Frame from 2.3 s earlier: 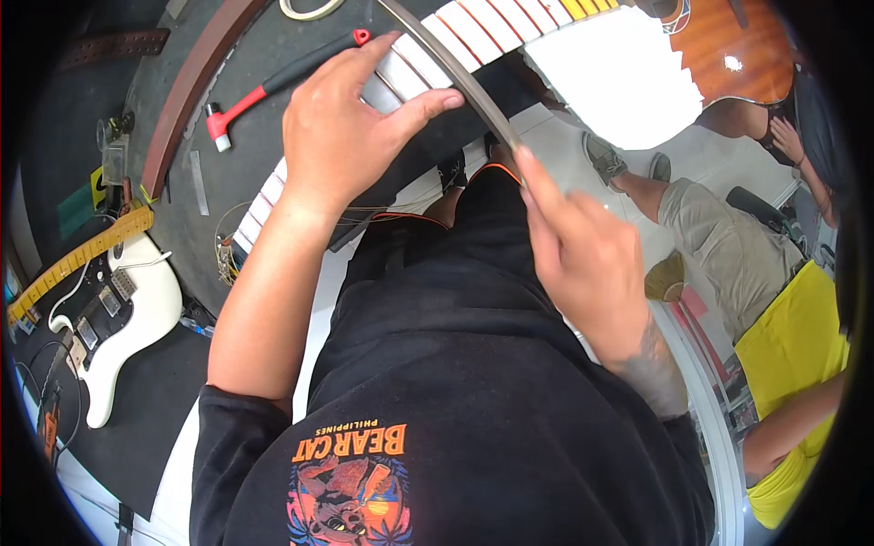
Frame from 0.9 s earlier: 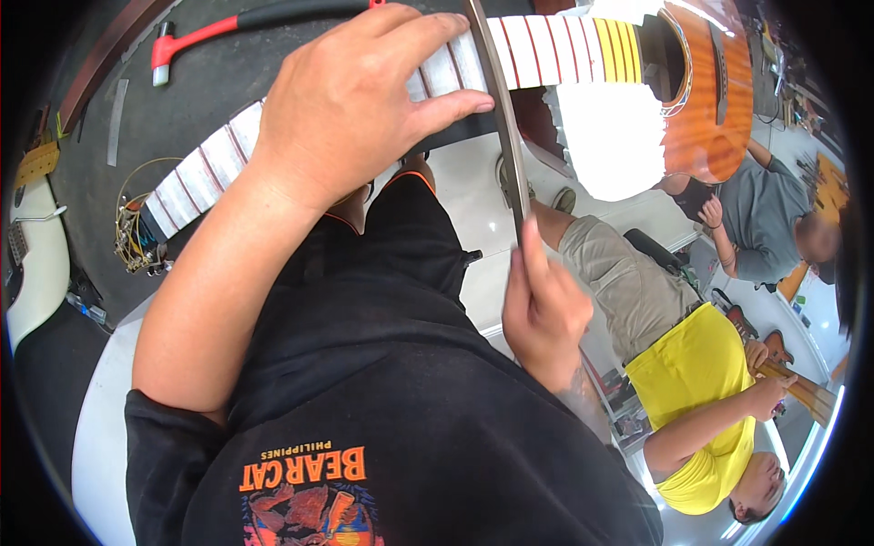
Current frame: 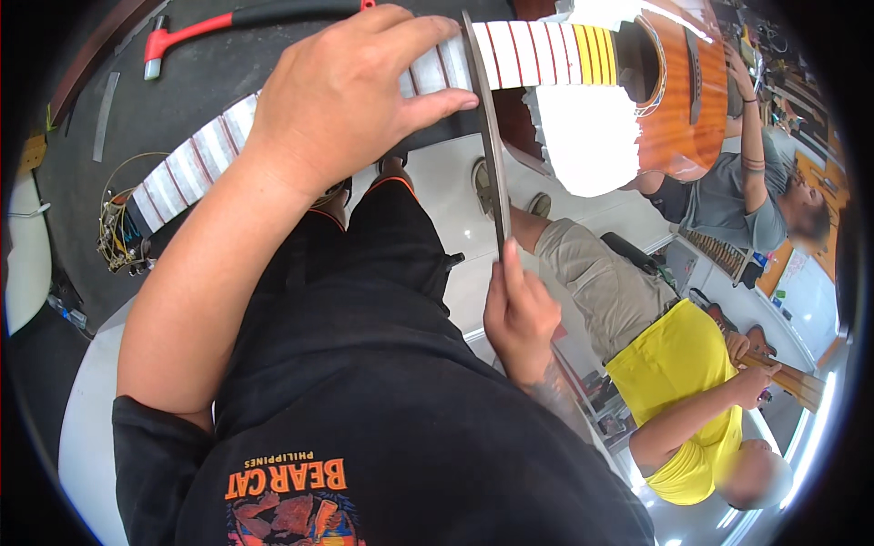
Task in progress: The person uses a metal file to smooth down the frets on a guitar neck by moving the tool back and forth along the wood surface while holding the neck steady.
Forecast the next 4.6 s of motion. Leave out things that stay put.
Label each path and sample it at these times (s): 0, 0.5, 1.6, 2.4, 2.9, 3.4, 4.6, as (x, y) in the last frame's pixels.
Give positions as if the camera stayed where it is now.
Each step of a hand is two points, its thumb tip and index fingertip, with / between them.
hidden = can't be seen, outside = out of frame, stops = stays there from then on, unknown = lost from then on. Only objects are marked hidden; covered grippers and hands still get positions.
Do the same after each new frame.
long metal file: (493, 143) (518, 120) (475, 68) (484, 136) (476, 115) (468, 81) (496, 189)
left hand: (458, 97)/(450, 29) (454, 96)/(446, 25) (445, 92)/(450, 26) stops
right hand: (493, 263)/(502, 228) (513, 222)/(539, 178) (489, 191)/(495, 134) (495, 274)/(509, 231) (489, 238)/(501, 185) (486, 215)/(496, 156) (509, 315)/(519, 285)

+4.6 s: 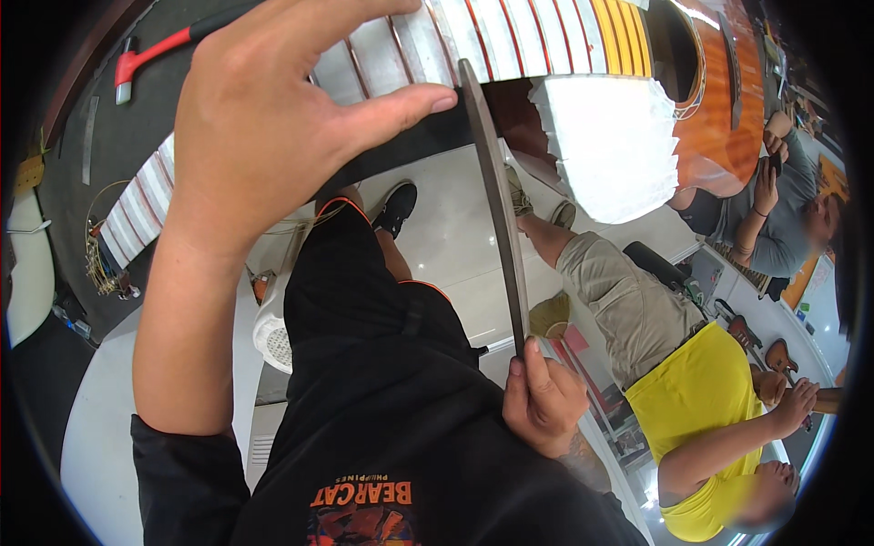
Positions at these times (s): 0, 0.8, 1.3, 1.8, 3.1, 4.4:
long metal file: (503, 212) (492, 155) (485, 71) (523, 193) (534, 173) (526, 114)
left hand: (419, 100)/(409, 10) (426, 95)/(418, 6) (407, 101)/(398, 11) (448, 95)/outside (466, 91)/(457, 3) (469, 92)/(441, 2)
right hand: (513, 359)/(525, 331) (504, 305)/(512, 263) (492, 205)/(507, 127) (530, 348)/(546, 316) (523, 323)/(537, 288) (528, 263)/(544, 208)

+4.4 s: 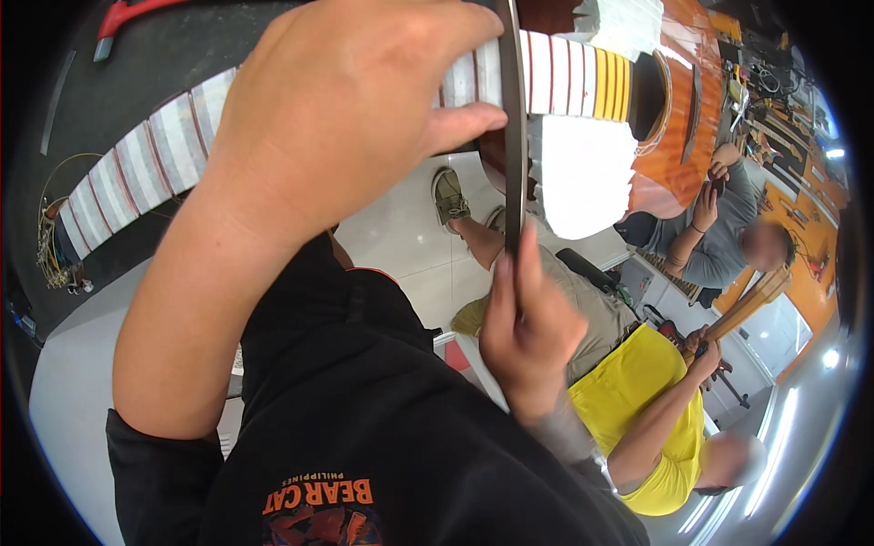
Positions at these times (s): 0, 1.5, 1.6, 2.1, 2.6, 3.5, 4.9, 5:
long metal file: (515, 136) (514, 146) (513, 196) (547, 122) (479, 199) (477, 176) (488, 217) (494, 217)
left hand: (493, 119)/(490, 31) (498, 118)/(489, 31) (494, 117)/(504, 32) (485, 110)/(503, 30) (462, 106)/(479, 23) (465, 107)/(480, 27) (483, 115)/(500, 30) (484, 111)/(500, 28)
right hand: (498, 270)/(523, 224) (492, 281)/(519, 239) (489, 322)/(511, 290) (525, 237)/(554, 189) (483, 341)/(505, 313) (479, 323)/(505, 289) (488, 347)/(503, 321) (490, 347)/(505, 322)

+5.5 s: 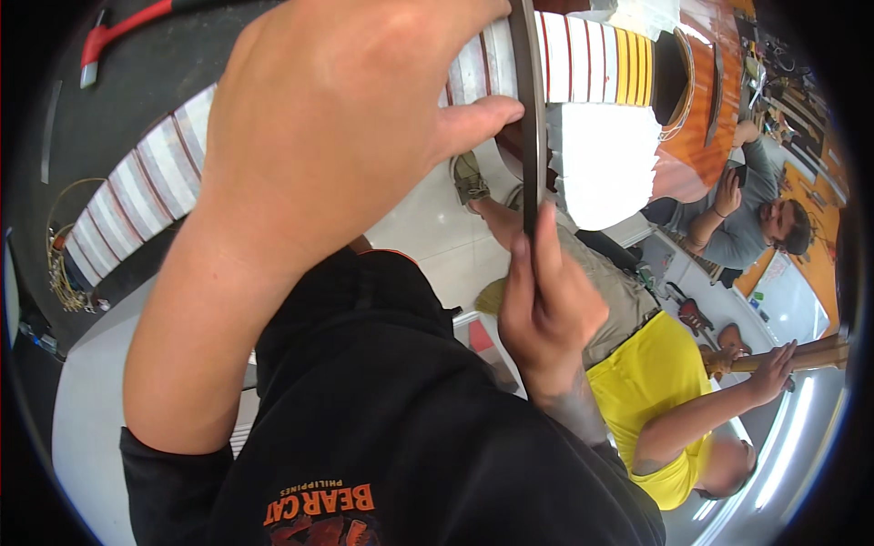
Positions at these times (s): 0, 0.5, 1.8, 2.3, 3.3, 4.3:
long metal file: (533, 123) (539, 158) (574, 220) (517, 203) (500, 175) (458, 187)
left hand: (489, 99)/(481, 7) (485, 97)/(471, 13) (473, 95)/outside (298, 109)/outside (430, 98)/outside (415, 127)/(426, 12)
right hand: (510, 249)/(531, 208) (507, 291)/(525, 262) (522, 339)/(534, 306) (512, 289)/(518, 239) (495, 285)/(508, 229) (482, 306)/(505, 261)

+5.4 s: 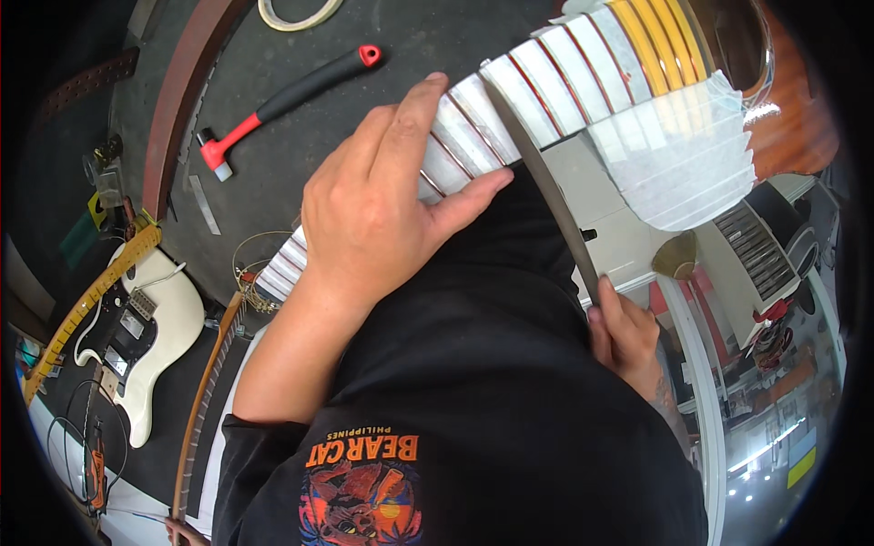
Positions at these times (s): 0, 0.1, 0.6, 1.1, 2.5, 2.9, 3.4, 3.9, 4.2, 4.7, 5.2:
long metal file: (550, 188) (547, 188) (548, 191) (598, 143) (456, 89) (513, 173) (546, 228) (576, 140) (576, 184) (576, 203) (518, 121)
left hand: (481, 175)/(434, 83) (481, 176)/(435, 84) (479, 170)/(435, 79) (481, 168)/(432, 76) (476, 169)/(427, 77) (475, 184)/(425, 84) (472, 183)/(420, 84) (481, 161)/(435, 76) (488, 147)/(438, 62) (498, 156)/(453, 77) (496, 153)/(446, 77)
right hand: (584, 299)/(593, 259) (584, 304)/(591, 265) (582, 299)/(592, 261) (606, 273)/(613, 213) (546, 247)/(539, 179) (576, 304)/(582, 261) (592, 322)/(590, 299) (588, 249)/(596, 199) (602, 313)/(606, 277) (599, 319)/(607, 292) (570, 234)/(561, 178)

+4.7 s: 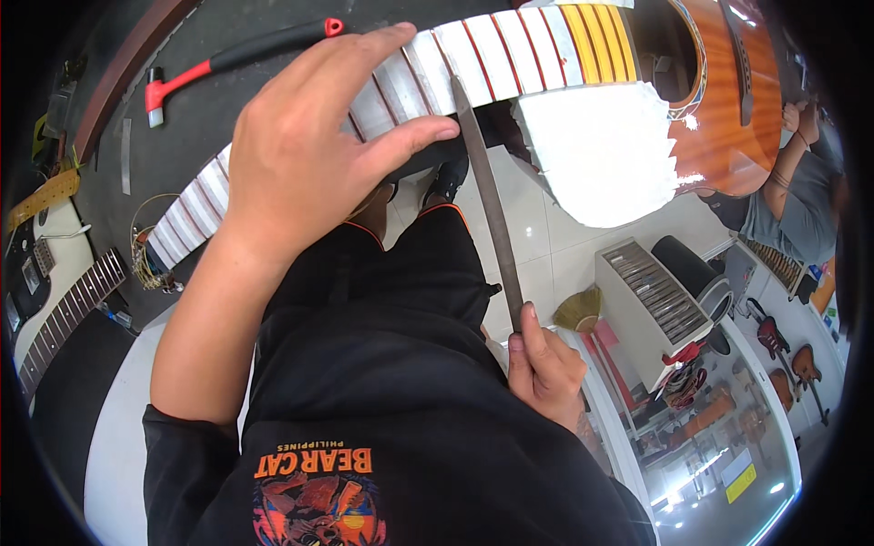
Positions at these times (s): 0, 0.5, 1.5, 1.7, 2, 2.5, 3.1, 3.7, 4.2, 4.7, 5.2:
long metal file: (494, 207) (456, 97) (468, 135) (441, 56) (483, 180) (486, 184) (517, 134) (484, 196) (440, 44) (449, 82) (517, 175)
left hand: (428, 128)/(410, 37) (427, 125)/(403, 36) (430, 128)/(407, 36) (427, 126)/(403, 34) (433, 132)/(412, 37) (435, 131)/(412, 36) (431, 120)/(409, 32) (436, 119)/(411, 30) (433, 115)/(409, 25) (433, 116)/(411, 28) (444, 117)/(417, 27)
right hand: (511, 334)/(523, 297) (489, 225)/(489, 152) (494, 266)/(497, 208) (474, 184)/(473, 114) (501, 302)/(512, 260) (501, 302)/(512, 259) (533, 253)/(543, 197) (502, 319)/(513, 289) (465, 149)/(458, 77) (477, 193)/(477, 128) (532, 295)/(544, 258)

